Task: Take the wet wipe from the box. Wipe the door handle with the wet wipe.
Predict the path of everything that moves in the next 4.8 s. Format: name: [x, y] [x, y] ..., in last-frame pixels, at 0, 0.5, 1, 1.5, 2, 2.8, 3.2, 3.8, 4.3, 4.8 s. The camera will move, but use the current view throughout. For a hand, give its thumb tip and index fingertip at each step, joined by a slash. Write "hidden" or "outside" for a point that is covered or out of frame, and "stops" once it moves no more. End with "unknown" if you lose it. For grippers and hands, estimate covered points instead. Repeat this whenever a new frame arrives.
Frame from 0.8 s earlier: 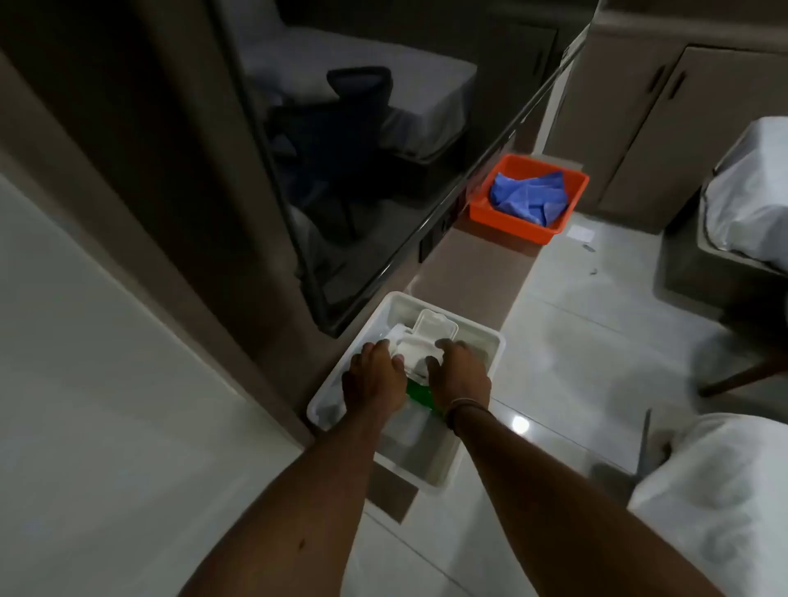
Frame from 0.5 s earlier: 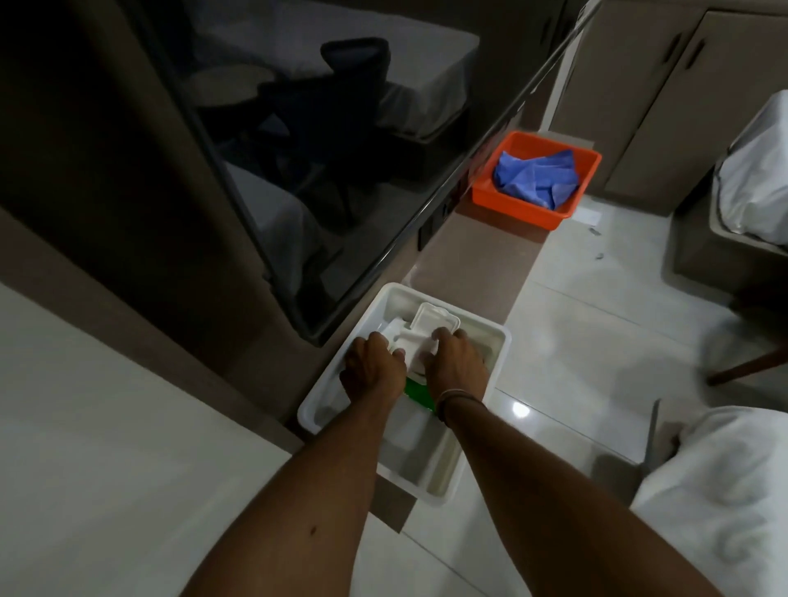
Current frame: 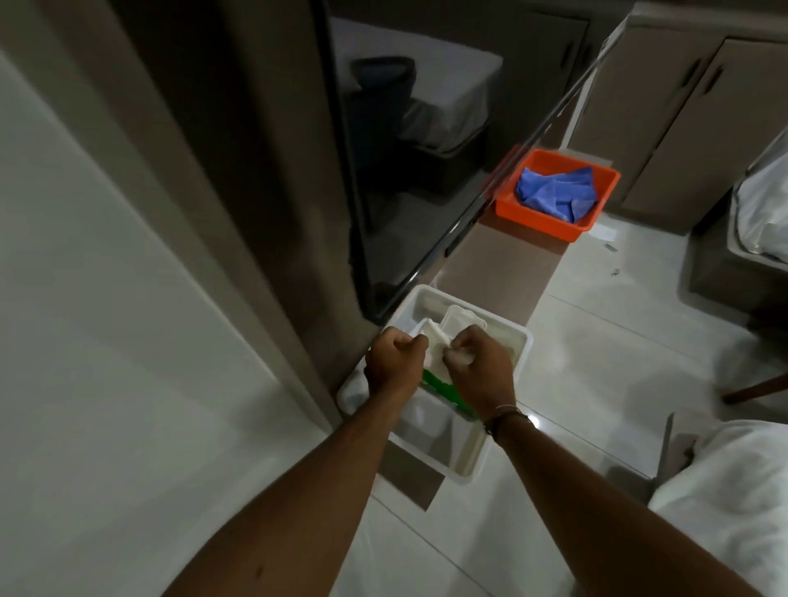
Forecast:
white wet wipe: [435, 347] outside hidden hidden hidden hidden hidden hidden hidden hidden
left hand: [419, 342]/[416, 347] outside unknown
right hand: [446, 350]/[452, 349] outside unknown

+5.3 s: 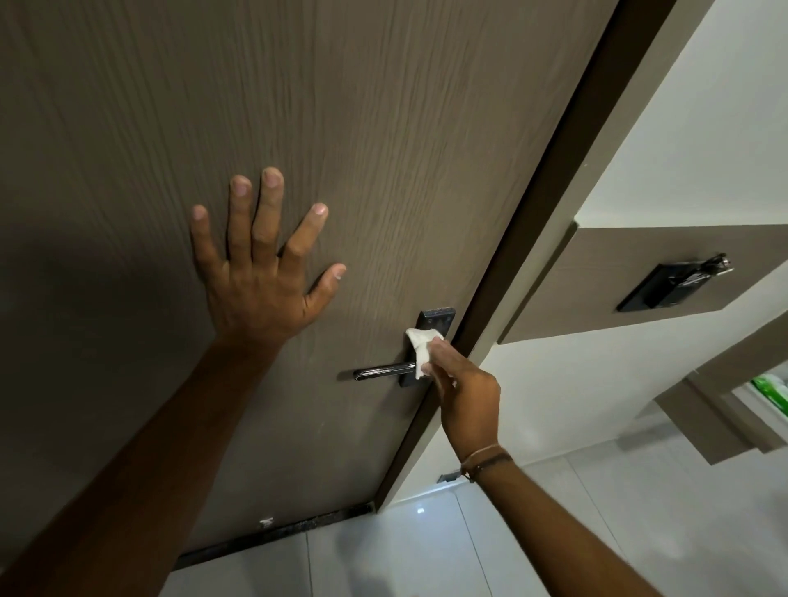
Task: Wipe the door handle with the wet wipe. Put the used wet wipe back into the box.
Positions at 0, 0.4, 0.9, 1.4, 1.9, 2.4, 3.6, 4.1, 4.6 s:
white wet wipe: [422, 348] [441, 355] [394, 362] [396, 366] [388, 368] [455, 364] outside outside outside
left hand: [333, 261]/[300, 202] [331, 260]/[298, 200] [333, 258]/[302, 199] [332, 255]/[300, 198] [331, 259]/[302, 197] [327, 260]/[282, 209] outside outside outside
right hand: [430, 370]/[434, 345] [437, 363]/[444, 353] [413, 388]/[405, 357] [425, 377]/[403, 353] [412, 381]/[393, 354] [480, 379]/[470, 364] outside outside outside

